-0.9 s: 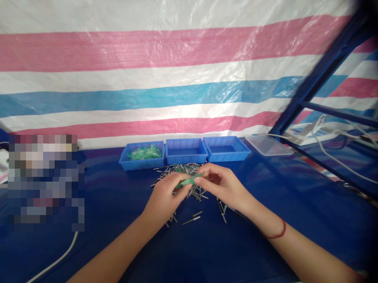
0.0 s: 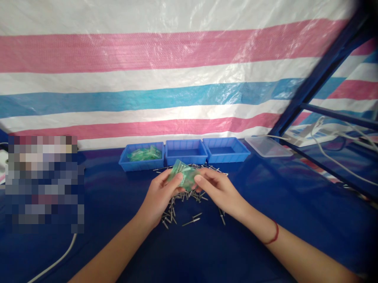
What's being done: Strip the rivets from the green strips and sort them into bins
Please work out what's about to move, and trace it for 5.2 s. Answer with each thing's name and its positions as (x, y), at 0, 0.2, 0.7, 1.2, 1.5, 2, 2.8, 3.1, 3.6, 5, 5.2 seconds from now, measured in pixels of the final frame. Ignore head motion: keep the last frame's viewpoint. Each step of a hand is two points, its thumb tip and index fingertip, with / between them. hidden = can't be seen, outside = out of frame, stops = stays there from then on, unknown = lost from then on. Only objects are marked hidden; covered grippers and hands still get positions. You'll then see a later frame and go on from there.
small green plastic bag: (184, 176) (186, 176) (137, 147) hidden hidden hidden hidden hidden hidden hidden hidden
left hand: (184, 173)/(186, 171) (180, 171)/(184, 171) (133, 148)/(126, 142) (140, 155)/(142, 151) (154, 162)/(152, 151) (193, 208)/(197, 185) (191, 201)/(194, 186) (191, 201)/(194, 187) (192, 202)/(194, 186) (179, 173)/(181, 171) (179, 170)/(183, 169)
right hand: (197, 178)/(192, 180) (195, 177)/(196, 185) (205, 168)/(206, 163) (210, 168)/(207, 164) (209, 184)/(205, 184) (205, 182)/(202, 183) (197, 185)/(202, 188) (202, 182)/(203, 188) (201, 179)/(204, 186) (200, 174)/(198, 176) (204, 168)/(198, 168)

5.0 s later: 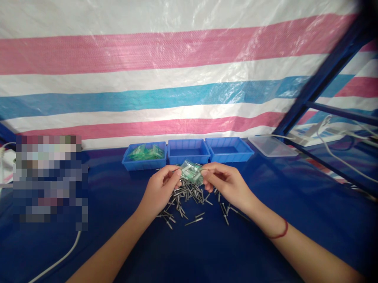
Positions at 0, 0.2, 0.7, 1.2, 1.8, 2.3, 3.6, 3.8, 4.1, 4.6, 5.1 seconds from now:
small green plastic bag: (191, 172) (192, 168) (193, 173) (151, 152) hidden hidden hidden hidden hidden hidden hidden
small green plastic bag: hidden hidden hidden (202, 177) (202, 177) (202, 177) (203, 175) (203, 173) (195, 176) (195, 174) (195, 171)
left hand: (182, 172)/(184, 171) (181, 170)/(185, 168) (184, 176)/(186, 170) (144, 154)/(146, 147) (160, 163)/(162, 155) (160, 163)/(163, 159) (190, 189)/(191, 171) (190, 186)/(190, 170) (184, 177)/(185, 183) (184, 177)/(186, 182) (182, 173)/(186, 171)
right hand: (203, 173)/(200, 175) (207, 168)/(201, 167) (204, 172)/(202, 168) (207, 169)/(207, 160) (216, 163)/(208, 154) (212, 163)/(196, 157) (210, 168)/(201, 168) (208, 165)/(201, 162) (202, 169)/(199, 165) (203, 168)/(204, 177) (206, 165)/(201, 169)

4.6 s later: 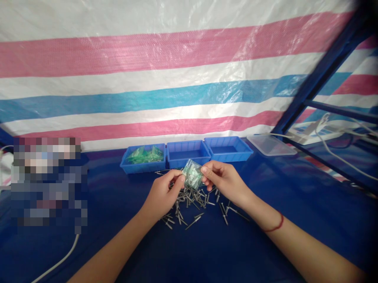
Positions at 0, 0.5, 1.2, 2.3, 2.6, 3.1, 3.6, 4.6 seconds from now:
small green plastic bag: (193, 175) (193, 171) (131, 142) hidden hidden hidden hidden hidden
small green plastic bag: hidden hidden (201, 176) (201, 176) (201, 176) (200, 176) (198, 173) (189, 176)
left hand: (183, 178)/(185, 182) (181, 173)/(185, 172) (123, 147)/(119, 136) (127, 158)/(132, 156) (133, 158)/(135, 158) (149, 160)/(153, 156) (177, 180)/(183, 175) (180, 177)/(183, 180)
right hand: (201, 169)/(203, 177) (204, 165)/(199, 170) (205, 169)/(202, 165) (206, 168)/(202, 164) (213, 174)/(208, 176) (206, 184)/(203, 182) (207, 175)/(204, 177) (201, 174)/(197, 179)

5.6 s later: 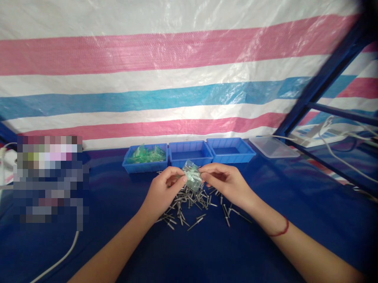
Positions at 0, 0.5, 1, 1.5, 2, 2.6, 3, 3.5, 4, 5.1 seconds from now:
small green plastic bag: (193, 176) (129, 141) hidden hidden hidden hidden hidden hidden hidden hidden
small green plastic bag: hidden (190, 176) (190, 176) (190, 176) (189, 175) (190, 169) (194, 171) (192, 171) (194, 171) (153, 151)
left hand: (186, 179)/(185, 177) (131, 148)/(128, 141) (150, 158)/(147, 149) (198, 198)/(192, 174) (195, 194)/(191, 177) (194, 193)/(191, 177) (186, 180)/(186, 164) (183, 175)/(185, 179) (179, 172)/(185, 169) (150, 157)/(152, 152)
right hand: (202, 177)/(198, 173) (209, 170)/(204, 164) (207, 177)/(202, 178) (197, 177)/(195, 178) (196, 177)/(191, 178) (192, 174)/(191, 169) (203, 171)/(203, 166) (202, 172)/(202, 175) (206, 167)/(201, 171) (201, 176)/(199, 173)

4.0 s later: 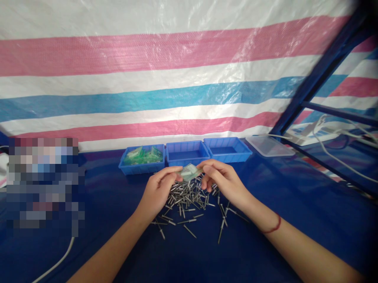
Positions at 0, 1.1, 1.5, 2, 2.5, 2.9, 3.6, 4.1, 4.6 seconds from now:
small green plastic bag: (190, 172) (149, 152) hidden hidden hidden hidden hidden hidden hidden
left hand: (176, 173)/(182, 170) (147, 158)/(149, 153) (148, 159)/(151, 159) (143, 164)/(159, 150) (186, 228)/(189, 183) (197, 229)/(200, 188) (177, 175)/(179, 176) (177, 172)/(178, 175) (178, 174)/(178, 173)
right hand: (203, 168)/(198, 171) (198, 176)/(196, 173) (196, 178)/(194, 181) (192, 178)/(187, 178) (188, 182)/(188, 181) (192, 177)/(193, 182) (192, 170)/(194, 182) (190, 174)/(190, 182) (191, 171)/(186, 169)

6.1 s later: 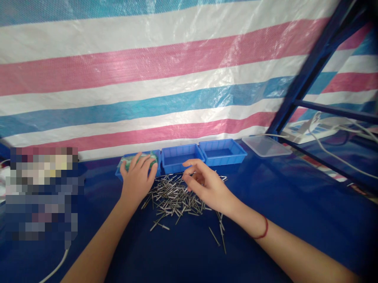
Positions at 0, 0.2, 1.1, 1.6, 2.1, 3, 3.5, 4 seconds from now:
left hand: (155, 166)/(157, 161) (159, 169)/(159, 159) (176, 225)/(169, 184) (185, 212)/(180, 188) (159, 172)/(162, 165) (156, 173)/(158, 171) (159, 175)/(162, 167) (164, 178)/(168, 172)
right hand: (186, 179)/(184, 168) (194, 169)/(191, 165) (207, 230)/(196, 184) (191, 206)/(182, 199) (189, 168)/(179, 161) (196, 162)/(191, 154) (208, 157)/(211, 166) (205, 170)/(202, 172)

